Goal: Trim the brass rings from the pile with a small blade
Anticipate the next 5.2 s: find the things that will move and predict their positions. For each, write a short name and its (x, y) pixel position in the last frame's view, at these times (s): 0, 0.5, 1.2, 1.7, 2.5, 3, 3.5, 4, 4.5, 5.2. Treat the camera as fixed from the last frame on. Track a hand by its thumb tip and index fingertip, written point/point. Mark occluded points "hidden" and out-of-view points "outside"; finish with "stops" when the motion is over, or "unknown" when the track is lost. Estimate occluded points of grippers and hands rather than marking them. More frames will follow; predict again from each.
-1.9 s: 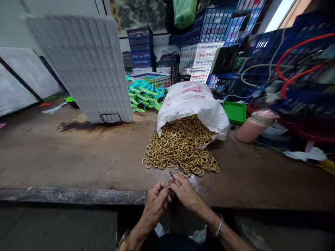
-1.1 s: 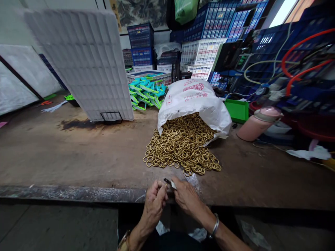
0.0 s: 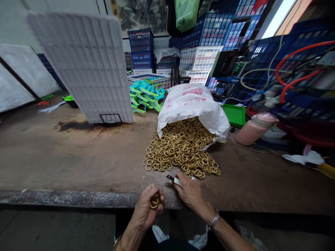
small blade with white-wrapped handle: (174, 180) (174, 184) (176, 183) (172, 188) (185, 173) (184, 171) (179, 177) (176, 182) (177, 181) (173, 184)
bunch of brass rings: (154, 202) hidden hidden hidden (164, 211) (161, 206) hidden hidden hidden hidden
brass ring: hidden hidden hidden hidden hidden hidden (171, 185) (169, 190) (169, 190) (172, 197)
left hand: (157, 186)/(156, 191) (167, 185)/(168, 187) (167, 187)/(168, 197) (166, 188)/(168, 195) (167, 191)/(170, 200) (164, 188)/(165, 196) (167, 188)/(167, 181) (170, 191)/(171, 194) (168, 189)/(168, 198) (172, 197)/(170, 205)
right hand: (177, 182)/(176, 181) (174, 187)/(172, 187) (170, 183)/(171, 189) (176, 193)/(172, 194) (190, 178)/(186, 173) (188, 173)/(183, 171) (171, 184)/(171, 187) (169, 186)/(172, 195) (171, 184)/(171, 195) (179, 191)/(175, 190)

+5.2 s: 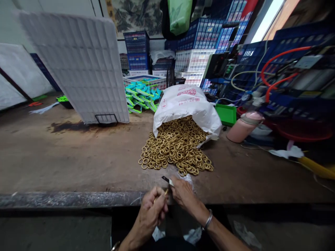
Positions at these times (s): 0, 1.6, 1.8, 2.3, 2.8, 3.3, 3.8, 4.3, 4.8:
small blade with white-wrapped handle: (169, 181) (177, 174) (179, 171) (175, 173) (173, 174) (176, 171) (174, 173) (168, 185) (184, 172)
left hand: (167, 192)/(165, 200) (166, 182)/(169, 178) (168, 185)/(172, 185) (167, 179)/(168, 187) (164, 177)/(165, 182) (166, 183)/(169, 184) (165, 182)/(167, 190) (165, 181)/(164, 187) (163, 181)/(165, 190)
right hand: (174, 187)/(170, 187) (169, 178)/(171, 180) (171, 176)/(171, 179) (168, 177)/(170, 182) (168, 177)/(169, 182) (168, 176)/(169, 180) (167, 177)/(169, 185) (175, 191)/(168, 189) (188, 176)/(184, 176)

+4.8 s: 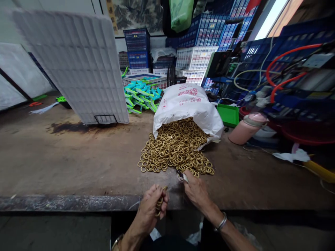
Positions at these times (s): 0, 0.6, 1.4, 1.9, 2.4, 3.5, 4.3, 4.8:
small blade with white-wrapped handle: (183, 176) (180, 175) (179, 175) (175, 180) (171, 188) (185, 166) (175, 179) (174, 182)
brass ring: hidden hidden (171, 186) (168, 185) (167, 187) (162, 191) hidden hidden
left hand: (162, 187)/(164, 196) (159, 186)/(161, 192) (167, 187)/(172, 183) (168, 185)/(168, 195) (166, 184)/(166, 193) (159, 185)/(162, 194) (161, 180)/(162, 182) (165, 183)/(166, 193)
right hand: (187, 180)/(183, 180) (186, 178)/(181, 176) (172, 181)/(172, 182) (169, 182)/(170, 188) (176, 192)/(172, 194) (187, 169)/(186, 167) (171, 179)/(169, 180) (166, 180)/(168, 186)

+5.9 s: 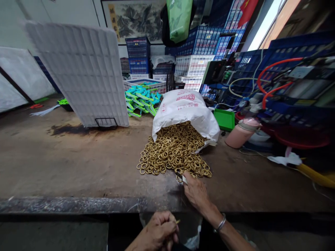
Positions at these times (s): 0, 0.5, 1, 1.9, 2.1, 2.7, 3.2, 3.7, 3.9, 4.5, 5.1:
small blade with white-wrapped handle: (183, 178) (177, 170) (179, 178) (178, 184) (174, 192) (176, 186) (182, 178) (178, 186) (178, 188) (178, 187) (170, 194)
brass ring: hidden hidden (175, 179) (171, 192) (170, 193) (172, 201) (165, 201) hidden hidden hidden hidden
brass ring: hidden hidden hidden hidden hidden hidden (179, 181) (173, 187) (169, 190) (170, 189) (167, 193)
right hand: (188, 181)/(183, 179) (183, 174)/(181, 171) (183, 182)/(178, 179) (174, 186)/(172, 193) (176, 196)/(173, 199) (183, 193)/(178, 190) (185, 181)/(184, 178) (179, 187)/(176, 186) (173, 188)/(172, 190) (174, 186)/(173, 192) (176, 198)/(171, 194)

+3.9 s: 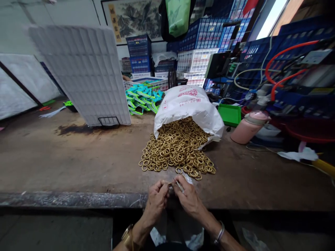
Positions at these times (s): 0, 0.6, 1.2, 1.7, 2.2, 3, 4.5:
small blade with white-wrapped handle: (179, 185) (180, 183) (172, 191) (182, 174) (173, 187) (174, 184) (174, 180)
brass ring: (171, 186) (171, 185) (169, 189) (161, 190) hidden hidden hidden
bunch of brass rings: hidden hidden hidden (159, 207) (160, 201) hidden (158, 198)
left hand: (169, 182)/(169, 190) (166, 185)/(168, 193) (168, 188)/(167, 196) (164, 188)/(167, 191) (163, 184)/(164, 189) (163, 186)/(164, 194) (161, 181)/(162, 184)
right hand: (174, 184)/(174, 187) (176, 182)/(175, 188) (178, 195)/(173, 190) (185, 177)/(185, 177) (177, 191)/(172, 187) (172, 186)/(171, 191) (176, 182)/(172, 180)

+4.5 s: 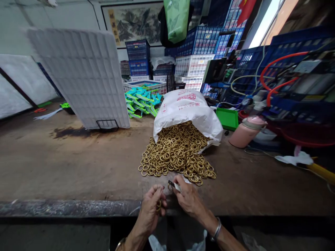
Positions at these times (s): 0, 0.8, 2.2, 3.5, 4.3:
small blade with white-wrapped handle: (174, 185) (175, 186) (168, 159) (168, 182) (164, 190)
bunch of brass rings: (159, 206) hidden (147, 212) hidden hidden
brass ring: (171, 187) (167, 192) (153, 198) hidden hidden
left hand: (162, 188)/(162, 190) (164, 191)/(166, 198) (152, 193)/(154, 196) (162, 188)/(162, 196) (159, 185)/(161, 192)
right hand: (176, 188)/(173, 186) (170, 186)/(171, 192) (170, 161)/(168, 153) (161, 183)/(163, 189) (171, 195)/(163, 192)

